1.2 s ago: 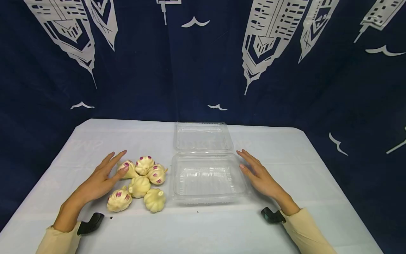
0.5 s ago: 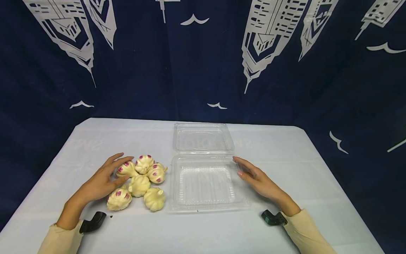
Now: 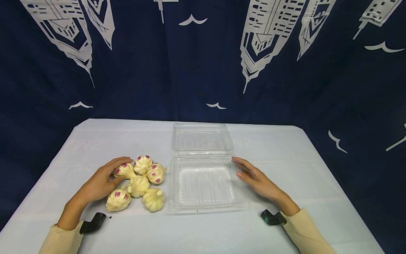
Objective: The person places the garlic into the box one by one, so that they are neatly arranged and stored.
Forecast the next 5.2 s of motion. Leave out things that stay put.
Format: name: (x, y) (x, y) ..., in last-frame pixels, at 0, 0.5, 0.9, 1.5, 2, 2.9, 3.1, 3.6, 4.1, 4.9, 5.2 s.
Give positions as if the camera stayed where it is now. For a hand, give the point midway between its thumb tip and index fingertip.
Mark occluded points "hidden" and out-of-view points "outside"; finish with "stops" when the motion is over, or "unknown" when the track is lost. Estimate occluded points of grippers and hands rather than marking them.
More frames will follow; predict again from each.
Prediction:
purple-streaked garlic bulb: (125, 171) (120, 168) (119, 163) (128, 160) (148, 157) (195, 158) (202, 157) (218, 161) (223, 165) (226, 171) (226, 171)
left hand: (134, 169) (127, 166) (128, 160) (138, 160) (159, 157) (204, 158) (212, 157) (227, 160) (232, 163) (230, 168) (230, 168)

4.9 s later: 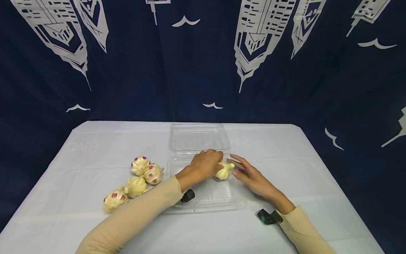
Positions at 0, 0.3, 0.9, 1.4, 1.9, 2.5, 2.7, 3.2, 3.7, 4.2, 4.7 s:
purple-streaked garlic bulb: (141, 165) (141, 165) (141, 165) (141, 165) (141, 165) (141, 165) (141, 165) (141, 166) (137, 159) (145, 154) (155, 158)
left hand: (226, 167) (226, 167) (216, 162) (188, 156) (159, 154) (147, 154) (147, 156) (149, 159) (147, 153) (155, 153) (165, 158)

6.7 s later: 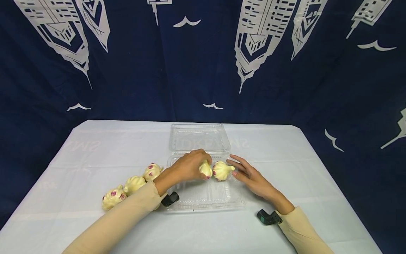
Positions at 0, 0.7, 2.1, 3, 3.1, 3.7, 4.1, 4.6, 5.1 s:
purple-streaked garlic bulb: (152, 171) (152, 171) (152, 171) (152, 171) (152, 171) (152, 174) (152, 173) (151, 164) (152, 157)
left hand: (213, 172) (213, 170) (193, 166) (163, 169) (163, 170) (162, 173) (163, 172) (161, 163) (162, 154)

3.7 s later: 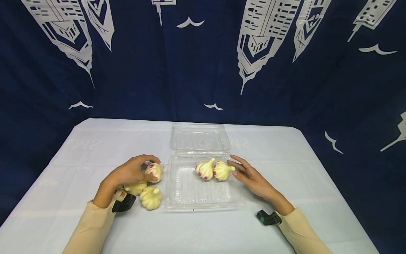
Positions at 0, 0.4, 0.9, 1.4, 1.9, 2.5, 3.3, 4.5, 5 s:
purple-streaked garlic bulb: (154, 172) (154, 171) (152, 162) (154, 156) (159, 157) (170, 161) (186, 162) (212, 178) (221, 189)
left hand: (163, 172) (164, 171) (162, 162) (164, 153) (170, 154) (184, 160) (197, 162) (221, 181) (230, 190)

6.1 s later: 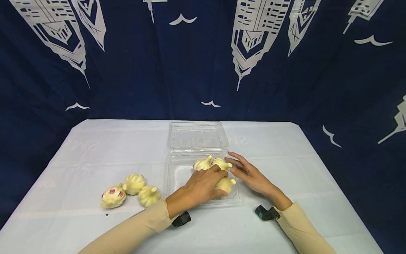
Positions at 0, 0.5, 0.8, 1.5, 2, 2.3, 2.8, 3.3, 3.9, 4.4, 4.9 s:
cream-colored garlic bulb: (149, 195) (149, 195) (149, 195) (149, 195) (149, 195) (149, 195) (149, 195) (148, 196) (149, 187) (151, 183) (167, 183)
left hand: (232, 186) (230, 186) (226, 183) (193, 174) (163, 183) (160, 186) (160, 191) (158, 189) (157, 181) (158, 176) (172, 176)

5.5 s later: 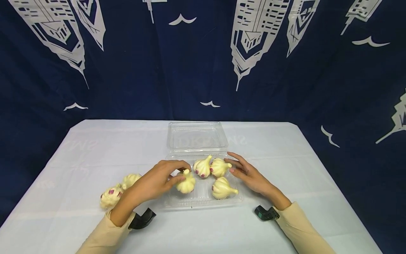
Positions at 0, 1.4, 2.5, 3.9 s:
cream-colored garlic bulb: (185, 183) (204, 191) stops
left hand: (193, 176) (211, 184) (186, 176) (143, 188)

